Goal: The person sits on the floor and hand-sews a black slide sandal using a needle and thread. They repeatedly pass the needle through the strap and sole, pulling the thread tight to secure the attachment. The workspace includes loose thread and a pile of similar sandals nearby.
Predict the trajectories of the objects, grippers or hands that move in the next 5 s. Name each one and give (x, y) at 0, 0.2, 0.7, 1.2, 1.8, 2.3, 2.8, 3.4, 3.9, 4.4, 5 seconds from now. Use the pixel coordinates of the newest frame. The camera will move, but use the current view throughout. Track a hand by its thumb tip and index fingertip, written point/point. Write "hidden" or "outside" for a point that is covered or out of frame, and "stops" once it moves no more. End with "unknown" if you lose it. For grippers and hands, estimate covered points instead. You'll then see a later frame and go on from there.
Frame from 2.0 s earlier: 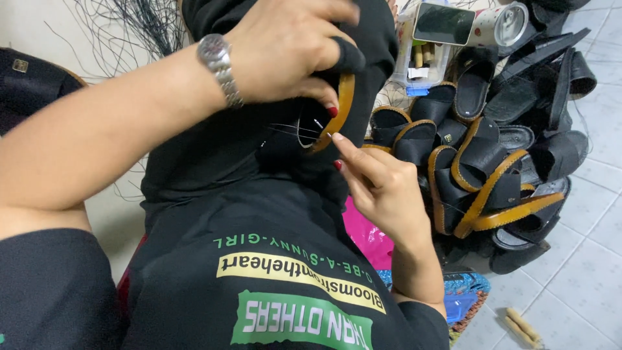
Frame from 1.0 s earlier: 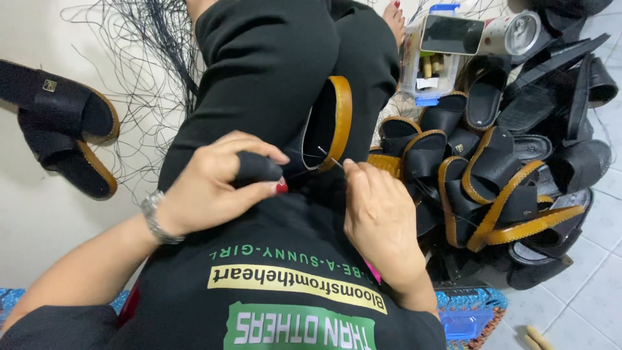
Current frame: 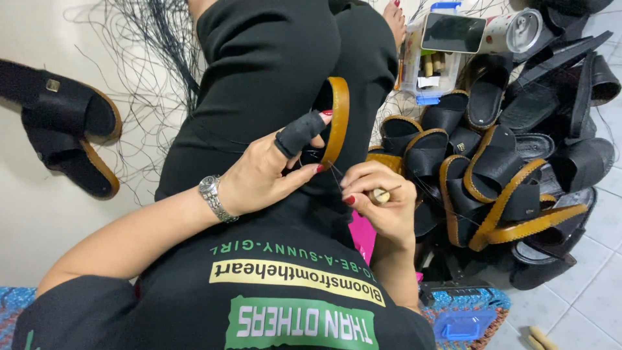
black slide sandal with tan sole: (328, 124) (326, 127) (318, 128) (318, 128) (318, 128) (318, 128) (318, 128) (325, 137) (318, 125) (318, 125) (323, 127)
wooden-handled sewing awl: (381, 195) (378, 192) (354, 201) (617, 285) (358, 186) (360, 180) (362, 173) (338, 158) (333, 158) (328, 169) (383, 198)
black sewing thread: (335, 175) (335, 177) (303, 165) (281, 137) (325, 161) (292, 163) (283, 151) (290, 152) (298, 157) (306, 162) (335, 172)
left hand: (317, 165)/(323, 126) (315, 168)/(317, 134) (278, 181)/(278, 172) (34, 4)/(38, 28) (307, 122)/(308, 146) (254, 150)/(282, 167) (271, 117)/(224, 76) (341, 142)/(328, 96) (327, 176)/(303, 143) (292, 168)/(296, 155) (311, 166)/(314, 120)
right hand: (338, 198)/(341, 192) (343, 192)/(345, 193) (325, 202)/(315, 181) (610, 267)/outside (326, 169)/(328, 177) (329, 266)/(290, 254) (357, 181)/(334, 153) (360, 185)/(345, 156) (347, 186)/(339, 154) (341, 180)/(337, 171) (343, 197)/(345, 195)

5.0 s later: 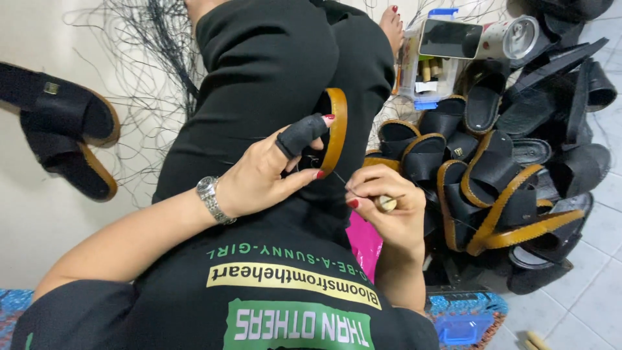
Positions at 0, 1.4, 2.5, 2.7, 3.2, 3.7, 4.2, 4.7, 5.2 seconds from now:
black slide sandal with tan sole: (328, 132) (335, 106) (335, 106) (335, 106) (335, 106) (335, 106) (339, 116) (343, 110) (336, 108)
wooden-handled sewing awl: (387, 203) outside (367, 172) (370, 175) (372, 168) (375, 160) (347, 137) (341, 131) (344, 138)
black sewing thread: (339, 177) (280, 146) (330, 150) (331, 154) (315, 141) (297, 126) (318, 131) (318, 131) (249, 113)
left hand: (315, 170)/(319, 125) (117, 106)/(85, 152) (324, 131)/(286, 143) (324, 133)/(287, 143) (309, 144)/(303, 140) (305, 113)/(254, 78) (350, 120)/(347, 75) (349, 122)/(347, 54) (308, 167)/(325, 154)
right hand: (347, 202)/(349, 199) (610, 176)/(597, 189) (341, 148)/(340, 154) (341, 151)/(339, 160) (344, 253)/(310, 243) (369, 164)/(351, 139) (365, 172)/(352, 135) (351, 164)/(347, 137) (357, 162)/(352, 149)

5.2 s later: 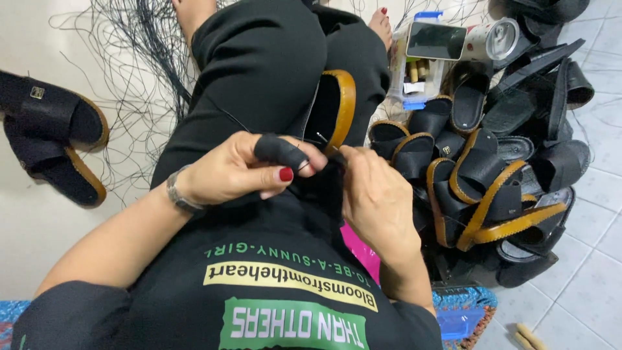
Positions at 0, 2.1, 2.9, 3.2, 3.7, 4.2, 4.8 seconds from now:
wooden-handled sewing awl: (332, 145) (362, 183) (348, 161) (364, 166) (356, 165) (344, 149) (381, 200)
black sewing thread: (237, 122) (313, 159) (256, 107) (254, 129) (277, 139) (306, 153) (342, 158)
left hand: (298, 174)/(314, 162) (307, 152)/(271, 151) (96, 40)/(92, 35) (199, 88)/(141, 95) (321, 153)/(292, 126) (300, 168)/(312, 136) (313, 150)/(314, 127)
right hand: (346, 168)/(340, 155) (343, 169)/(352, 145) (365, 184)/(349, 161) (363, 170)/(338, 146) (353, 178)/(333, 142) (346, 164)/(353, 154) (368, 205)/(367, 175)

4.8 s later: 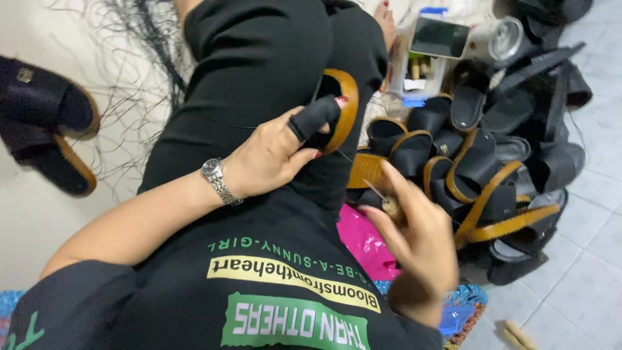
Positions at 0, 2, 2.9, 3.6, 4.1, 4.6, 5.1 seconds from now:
black slide sandal with tan sole: (335, 109) (334, 108) (338, 93) (329, 103) (329, 103) (339, 105) (336, 100)
wooden-handled sewing awl: (388, 203) (449, 179) (358, 143) (340, 215) (367, 160) (366, 159) (338, 137)
black sewing thread: (348, 159) (360, 150) hidden (303, 186) (267, 114) (285, 122) (313, 133)
left hand: (319, 150)/(320, 127) (277, 132)/(292, 111) (311, 132)/(288, 138) (322, 161)/(290, 160) (122, 38)/outside (318, 139)/(315, 108) (313, 151)/(286, 148)
right hand: (374, 208)/(375, 178) (492, 185)/(487, 155) (332, 123)/(346, 105) (311, 202)/(308, 187) (366, 165)/(344, 141) (366, 174)/(342, 132) (349, 173)/(347, 141)

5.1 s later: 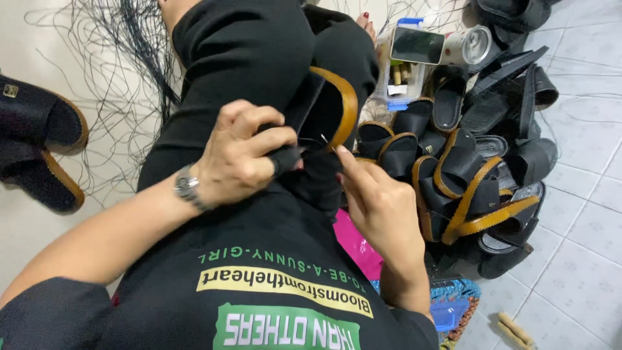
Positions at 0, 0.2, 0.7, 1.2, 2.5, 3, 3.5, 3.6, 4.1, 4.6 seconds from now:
wooden-handled sewing awl: (330, 145) (336, 149) (366, 198) (364, 194) (377, 193) (353, 194) (515, 205) (389, 175) (349, 180) (348, 155)
black sewing thread: (306, 142) (316, 145) (339, 163) (324, 168) (331, 171) (306, 151) (263, 126) (335, 144) (310, 155) (252, 121)
left hand: (307, 159)/(280, 157) (303, 170)/(316, 163) (312, 151)/(314, 134) (315, 150)/(313, 132) (320, 154)/(319, 130) (299, 170)/(286, 166) (156, 115)/(184, 67) (272, 145)/(264, 130) (304, 139)/(266, 143) (48, 40)/(47, 36)
right hand: (342, 179)/(339, 148) (346, 167)/(344, 152) (372, 212)/(369, 175) (326, 191)/(328, 187) (341, 189)/(344, 193) (317, 182)/(313, 165) (498, 178)/(498, 166) (379, 161)/(385, 136) (314, 168)/(316, 167) (346, 163)/(328, 138)

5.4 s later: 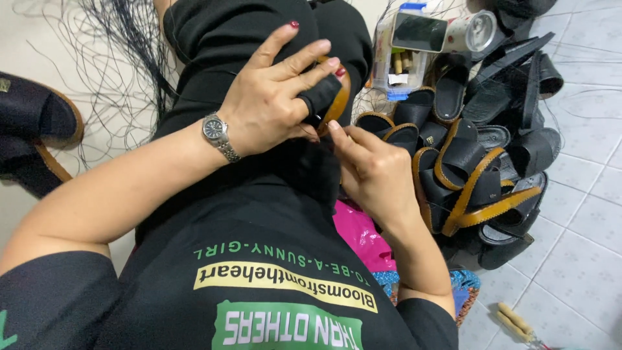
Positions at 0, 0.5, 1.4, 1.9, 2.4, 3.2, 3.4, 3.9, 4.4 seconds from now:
wooden-handled sewing awl: (327, 124) (334, 137) (364, 188) (360, 182) (574, 232) (297, 225) (362, 162) (360, 162) (324, 125)
black sewing thread: (282, 126) (316, 137) (330, 156) (303, 150) (268, 117) (291, 177) (237, 98) hidden hidden
left hand: (325, 137)/(316, 92) (303, 147)/(309, 135) (315, 142)/(322, 106) (296, 154)/(291, 147) (93, 21)/(16, 21) (309, 153)/(279, 154) (122, 28)/(104, 35) (306, 155)/(299, 103) (313, 137)/(301, 106)
right hand: (341, 149)/(330, 122) (344, 154)/(338, 139) (329, 183)/(332, 182) (335, 178)/(324, 165) (562, 200)/(579, 214) (320, 214)/(293, 215) (350, 185)/(334, 165) (362, 171)/(333, 137) (333, 158)/(330, 127)

